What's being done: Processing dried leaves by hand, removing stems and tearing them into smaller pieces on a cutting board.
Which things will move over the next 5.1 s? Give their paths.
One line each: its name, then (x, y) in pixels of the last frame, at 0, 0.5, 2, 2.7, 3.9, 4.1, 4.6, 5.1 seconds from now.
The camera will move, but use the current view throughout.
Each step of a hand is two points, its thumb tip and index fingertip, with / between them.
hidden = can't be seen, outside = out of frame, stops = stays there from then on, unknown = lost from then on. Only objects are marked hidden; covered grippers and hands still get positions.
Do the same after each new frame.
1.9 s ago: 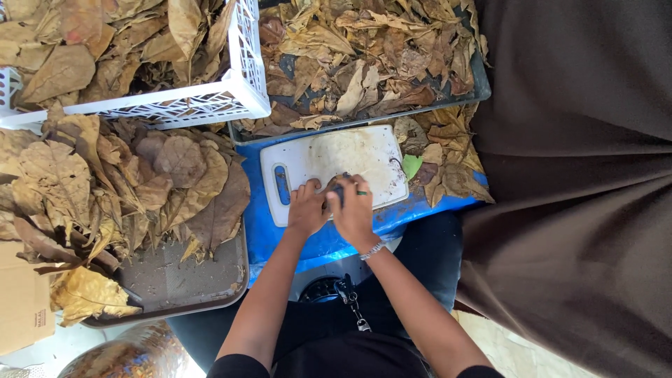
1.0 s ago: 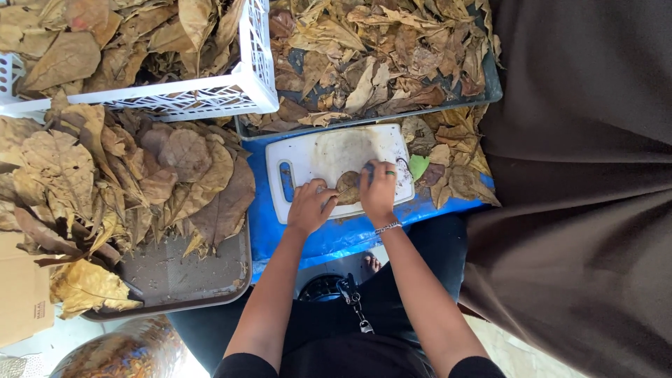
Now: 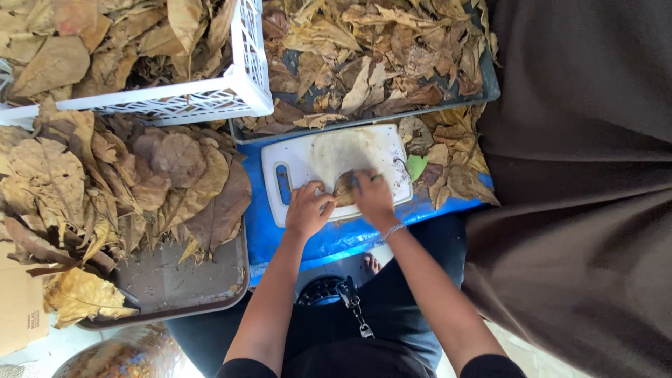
dark gray scrubbing pad: (354, 182) (336, 194) (348, 177) (363, 174) (339, 182) (353, 169) (362, 165) (346, 178)
right hand: (354, 187)/(355, 173) (331, 198)/(329, 178) (347, 186)/(351, 171) (356, 177)/(361, 161) (336, 185)/(335, 167) (349, 173)/(352, 159) (359, 170)/(362, 157) (344, 183)/(347, 169)

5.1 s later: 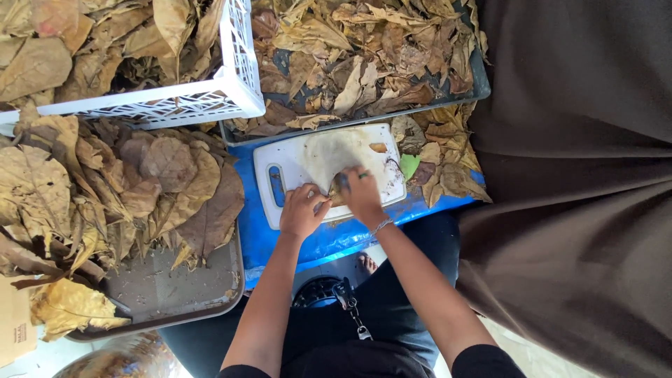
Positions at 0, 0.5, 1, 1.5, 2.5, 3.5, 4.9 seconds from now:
dark gray scrubbing pad: (342, 182) (353, 180) (370, 241) (367, 236) (363, 238) (376, 225) hidden
small brown dried leaf: (338, 191) (341, 190) (342, 196) (295, 195) (41, 182) hidden hidden
left hand: (332, 202)/(323, 203) (331, 202)/(321, 202) (329, 198)/(319, 202) (270, 211)/(264, 201) (65, 175)/(22, 171) (306, 208)/(298, 204) (305, 198)/(297, 193)
right hand: (340, 186)/(343, 173) (349, 183)/(353, 169) (365, 234)/(366, 231) (361, 230)/(362, 227) (357, 236)/(360, 225) (371, 215)/(367, 205) (345, 42)/(354, 40)

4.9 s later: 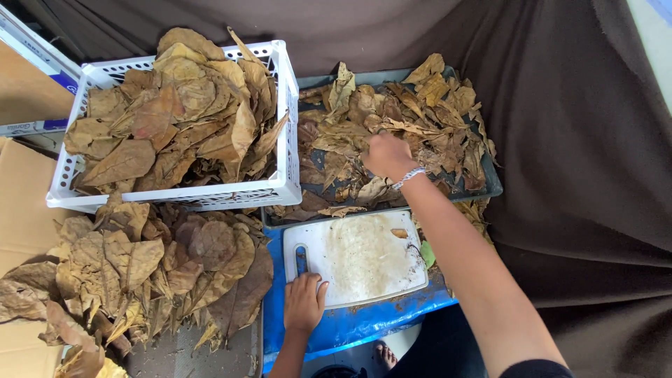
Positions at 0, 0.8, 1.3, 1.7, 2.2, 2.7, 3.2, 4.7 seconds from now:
dark gray scrubbing pad: hidden (399, 269) (370, 365) (364, 354) (365, 314) (362, 318) (362, 318) (383, 266)
crinkled yellow dried leaf: (344, 136) (379, 169) (374, 272) (356, 267) (372, 269) (373, 271) (375, 272) (366, 271)
left hand: (326, 284)/(319, 279) (325, 285)/(319, 281) (336, 296)/(348, 301) (347, 295)/(346, 300) (347, 288)/(347, 282) (347, 288)/(349, 282) (348, 291)/(346, 283) (353, 296)/(348, 274)
right hand: (367, 154)/(374, 152) (388, 256)/(393, 212) (355, 359)/(370, 321) (353, 350)/(355, 317) (361, 306)/(357, 287) (361, 314)/(356, 291) (361, 315)/(356, 291) (377, 269)/(378, 264)

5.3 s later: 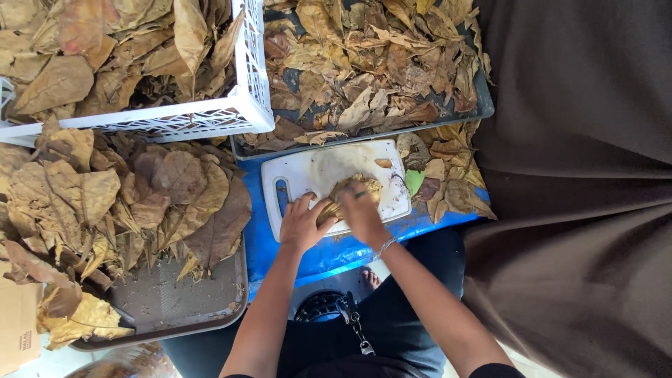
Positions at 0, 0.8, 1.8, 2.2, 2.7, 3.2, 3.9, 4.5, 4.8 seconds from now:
dark gray scrubbing pad: (346, 195) (361, 194) (338, 205) (383, 198) (384, 260) (382, 260) (363, 234) (345, 186) (359, 178)
left hand: (335, 219)/(326, 204) (331, 216)/(321, 214) (330, 215)/(320, 218) (332, 214)/(321, 216) (320, 208)/(317, 197) (322, 214)/(333, 215) (328, 221)/(321, 211) (329, 221)/(320, 216) (329, 220)/(318, 217)
right hand: (340, 201)/(340, 193) (349, 201)/(348, 192) (330, 215)/(330, 206) (378, 193)/(379, 188) (384, 250)/(381, 249) (378, 250)/(377, 247) (357, 230)/(362, 223) (340, 178)/(340, 184) (356, 177)/(360, 178)

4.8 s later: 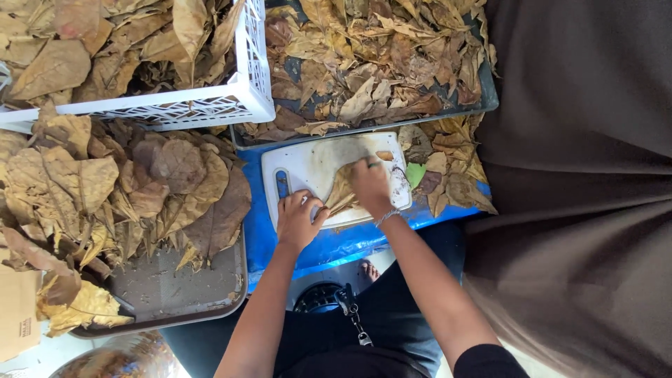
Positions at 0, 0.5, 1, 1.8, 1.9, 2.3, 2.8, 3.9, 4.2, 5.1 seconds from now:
dark gray scrubbing pad: (359, 169) (362, 164) (361, 166) (353, 182) (365, 169) (353, 172) (370, 165) (347, 179) (374, 163) (391, 214)
right hand: (356, 169)/(360, 170) (356, 173)/(360, 167) (353, 175)/(358, 167) (343, 189)/(348, 186) (357, 179)/(361, 173) (349, 186)/(353, 175) (365, 173)/(365, 170) (342, 177)/(339, 186) (369, 171)/(371, 167) (391, 204)/(386, 208)

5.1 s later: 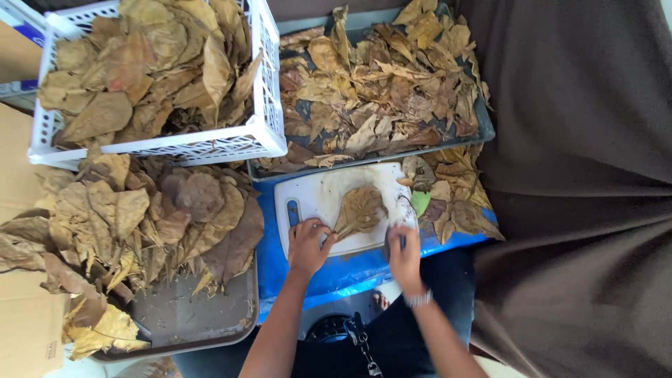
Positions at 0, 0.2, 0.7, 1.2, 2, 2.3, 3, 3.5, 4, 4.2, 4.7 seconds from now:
dark gray scrubbing pad: (396, 243) (378, 277) (367, 274) (366, 274) (367, 277) (367, 276) (378, 255) hidden hidden hidden (351, 169)
crinkled yellow dried leaf: (360, 209) (353, 203) (277, 217) (110, 189) (81, 190) stops
oval orange-tan dried leaf: (324, 56) (324, 56) (324, 56) (324, 56) (324, 56) (324, 56) (324, 56) (324, 56) (327, 51) (325, 54) (353, 85)
left hand: (337, 235)/(327, 236) (326, 230)/(324, 228) (261, 270)/(253, 265) (94, 239)/(81, 246) (94, 234)/(65, 237) (130, 242)/(108, 241) (318, 235)/(309, 225) stops
right hand: (396, 233)/(391, 237) (371, 274)/(371, 267) (360, 271)/(359, 265) (360, 271)/(358, 265) (360, 275)/(360, 267) (360, 274)/(359, 267) (364, 258)/(373, 239) (331, 110)/(329, 85) (330, 100)/(323, 75) (326, 102)/(335, 94) (344, 170)/(336, 117)

